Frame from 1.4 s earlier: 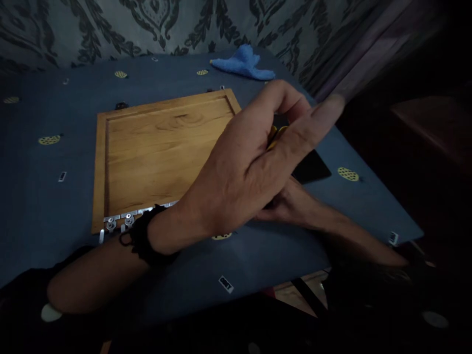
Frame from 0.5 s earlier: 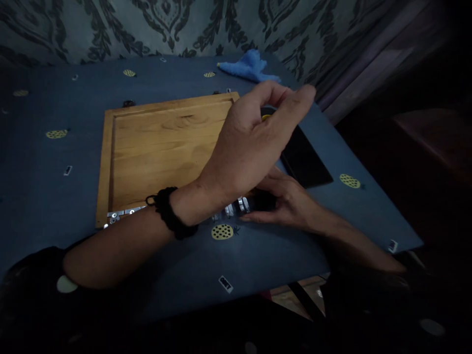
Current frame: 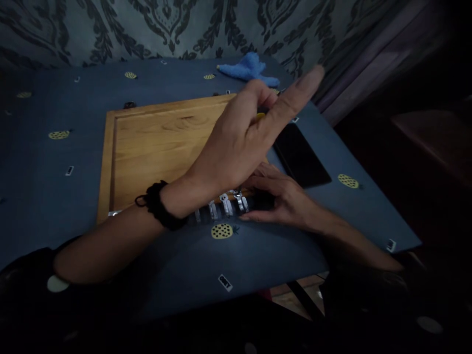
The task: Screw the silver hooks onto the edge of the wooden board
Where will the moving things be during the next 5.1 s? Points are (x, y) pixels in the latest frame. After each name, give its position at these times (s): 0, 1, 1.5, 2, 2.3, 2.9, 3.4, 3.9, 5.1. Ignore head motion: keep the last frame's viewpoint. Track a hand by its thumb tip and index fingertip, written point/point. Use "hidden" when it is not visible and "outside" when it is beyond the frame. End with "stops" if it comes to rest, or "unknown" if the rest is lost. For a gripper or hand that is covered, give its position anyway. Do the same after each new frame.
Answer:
yellow and black screwdriver: (260, 117) (257, 120) (255, 122) hidden hidden hidden (285, 128) (273, 146) hidden
left hand: (316, 73)/(281, 128) (261, 141)/(264, 134) unknown

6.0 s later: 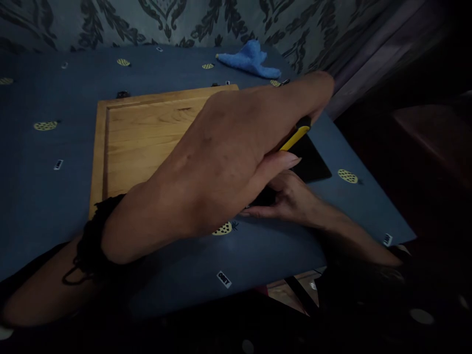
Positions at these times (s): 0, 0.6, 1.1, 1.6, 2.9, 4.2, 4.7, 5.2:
yellow and black screwdriver: (291, 141) (288, 140) (279, 138) (285, 142) (281, 129) hidden hidden hidden
left hand: (293, 149)/(308, 133) (277, 145)/(306, 136) (282, 151)/(303, 141) (368, 113)/(330, 151) (294, 146)/(297, 118) unknown

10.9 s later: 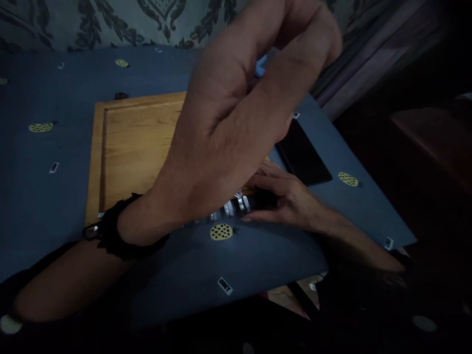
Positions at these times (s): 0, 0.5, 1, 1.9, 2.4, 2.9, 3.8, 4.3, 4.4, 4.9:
yellow and black screwdriver: hidden hidden (287, 113) (303, 147) (296, 151) (290, 166) (316, 107) (225, 143) (225, 142) (302, 123)
right hand: (241, 220)/(230, 187) (248, 214)/(236, 180) (248, 178)/(253, 155) (285, 155)/(268, 160) (284, 164)/(255, 157) (263, 183)/(252, 185) (303, 118)/(283, 133) (223, 164)/(227, 158) (223, 163)/(228, 156) (290, 131)/(272, 136)

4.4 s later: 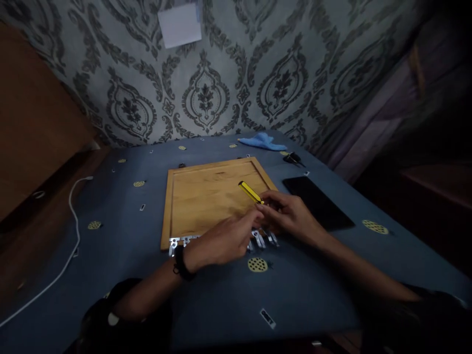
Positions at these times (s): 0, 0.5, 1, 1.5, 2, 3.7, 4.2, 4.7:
yellow and black screwdriver: (254, 195) (298, 187) (310, 197) (302, 201) (303, 203) (298, 211) (295, 212) (317, 212)
left hand: (251, 234)/(266, 220) (265, 243)/(267, 226) (266, 251)/(268, 228) stops
right hand: (254, 207)/(257, 203) (290, 191)/(284, 192) (303, 199)/(293, 201) (295, 204)/(286, 203) (295, 209)/(286, 206) (287, 218)/(281, 212) (284, 217)/(279, 217) (309, 210)/(302, 211)

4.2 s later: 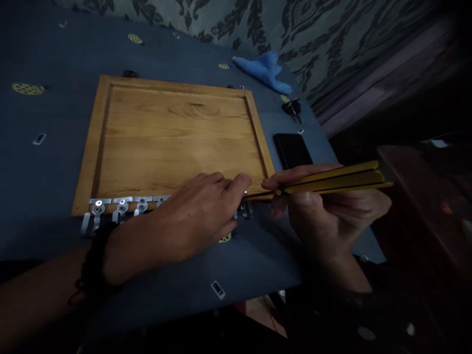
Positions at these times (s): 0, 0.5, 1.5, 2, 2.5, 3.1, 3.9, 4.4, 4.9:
yellow and black screwdriver: (317, 183) (368, 191) (331, 181) (327, 183) (327, 181) (348, 179) (328, 185) (380, 195) (375, 194)
left hand: (234, 221)/(246, 192) (234, 222)/(243, 195) (233, 222)/(243, 197) (232, 220)/(243, 197) (233, 221)/(243, 196) (231, 220)/(241, 199) (233, 220)/(243, 200) (428, 198)/(425, 193) (395, 203)/(434, 206)
right hand: (289, 189)/(281, 187) (353, 185)/(328, 182) (310, 188)/(295, 170) (292, 190)/(286, 179) (302, 185)/(289, 179) (316, 182)/(302, 173) (301, 191)/(286, 180) (305, 208)/(298, 217) (276, 198)/(260, 198)

